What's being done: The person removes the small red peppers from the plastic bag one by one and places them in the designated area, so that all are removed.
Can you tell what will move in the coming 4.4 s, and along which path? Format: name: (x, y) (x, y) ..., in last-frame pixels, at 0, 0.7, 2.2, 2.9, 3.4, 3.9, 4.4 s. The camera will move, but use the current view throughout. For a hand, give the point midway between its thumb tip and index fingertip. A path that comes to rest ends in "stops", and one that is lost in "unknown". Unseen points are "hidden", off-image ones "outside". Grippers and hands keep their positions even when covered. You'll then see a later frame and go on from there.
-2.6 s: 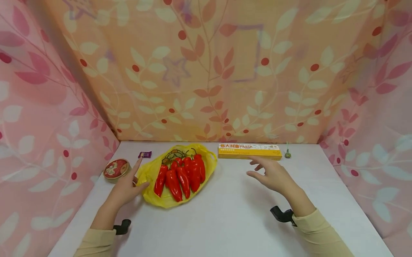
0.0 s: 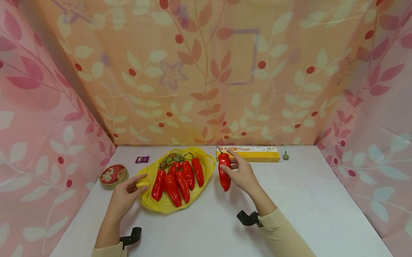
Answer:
small red pepper: (225, 172) (252, 178) (302, 193) stops
right hand: (222, 158) (251, 165) (301, 181) (305, 177) (287, 167) (264, 167) (238, 168)

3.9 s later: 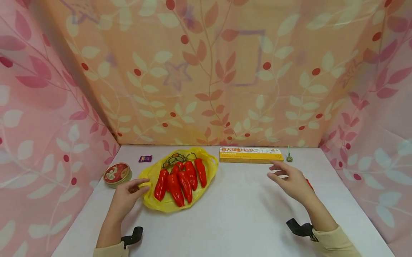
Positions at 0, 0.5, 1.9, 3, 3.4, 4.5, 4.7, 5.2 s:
small red pepper: (201, 173) (201, 173) (201, 172) (202, 170) (211, 172) (261, 183) (271, 185) (291, 190)
right hand: (268, 169) (241, 169) (201, 171) (205, 175) (210, 175) (260, 176) (270, 179) (292, 184)

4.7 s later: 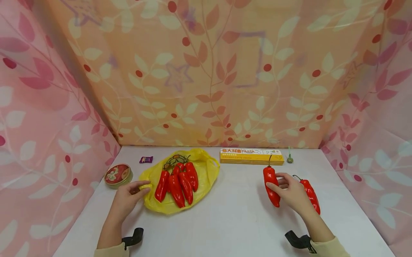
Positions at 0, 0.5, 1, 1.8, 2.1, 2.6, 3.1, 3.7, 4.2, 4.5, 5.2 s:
small red pepper: (272, 186) (292, 191) (299, 194) stops
right hand: (271, 180) (293, 185) (300, 190) (301, 193) (301, 189) (279, 177) (252, 171) (215, 169) (190, 174) (184, 178) (184, 181)

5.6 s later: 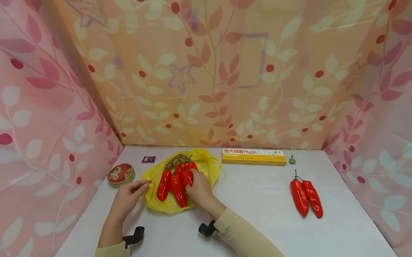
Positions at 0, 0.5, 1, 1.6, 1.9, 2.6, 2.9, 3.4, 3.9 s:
small red pepper: (187, 182) (190, 181) (207, 180) (227, 182) (243, 186) (278, 191) (287, 195) stops
right hand: (188, 179) (190, 178) (205, 176) (224, 174) (240, 177) (277, 183) (287, 186) stops

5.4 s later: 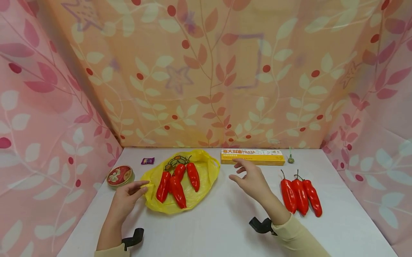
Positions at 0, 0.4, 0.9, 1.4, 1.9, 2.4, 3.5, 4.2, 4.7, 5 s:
small red pepper: (178, 191) (178, 191) (178, 191) (178, 191) (177, 190) (178, 185) (221, 175) (255, 184) (276, 193) (278, 197)
right hand: (230, 169) (210, 173) (188, 179) (176, 184) (175, 188) (177, 185) (219, 165) (255, 175) (276, 185) (277, 188)

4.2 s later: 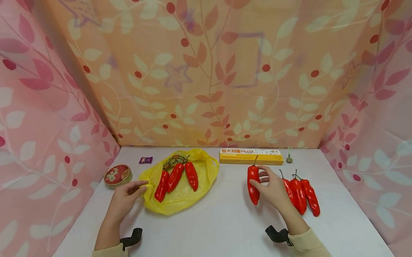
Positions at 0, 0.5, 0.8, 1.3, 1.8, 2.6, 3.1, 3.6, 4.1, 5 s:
small red pepper: (254, 184) (275, 193) (276, 197) stops
right hand: (253, 175) (274, 185) (275, 188) (274, 186) (260, 173) (222, 160) (194, 160) (185, 164) (187, 170) (185, 169)

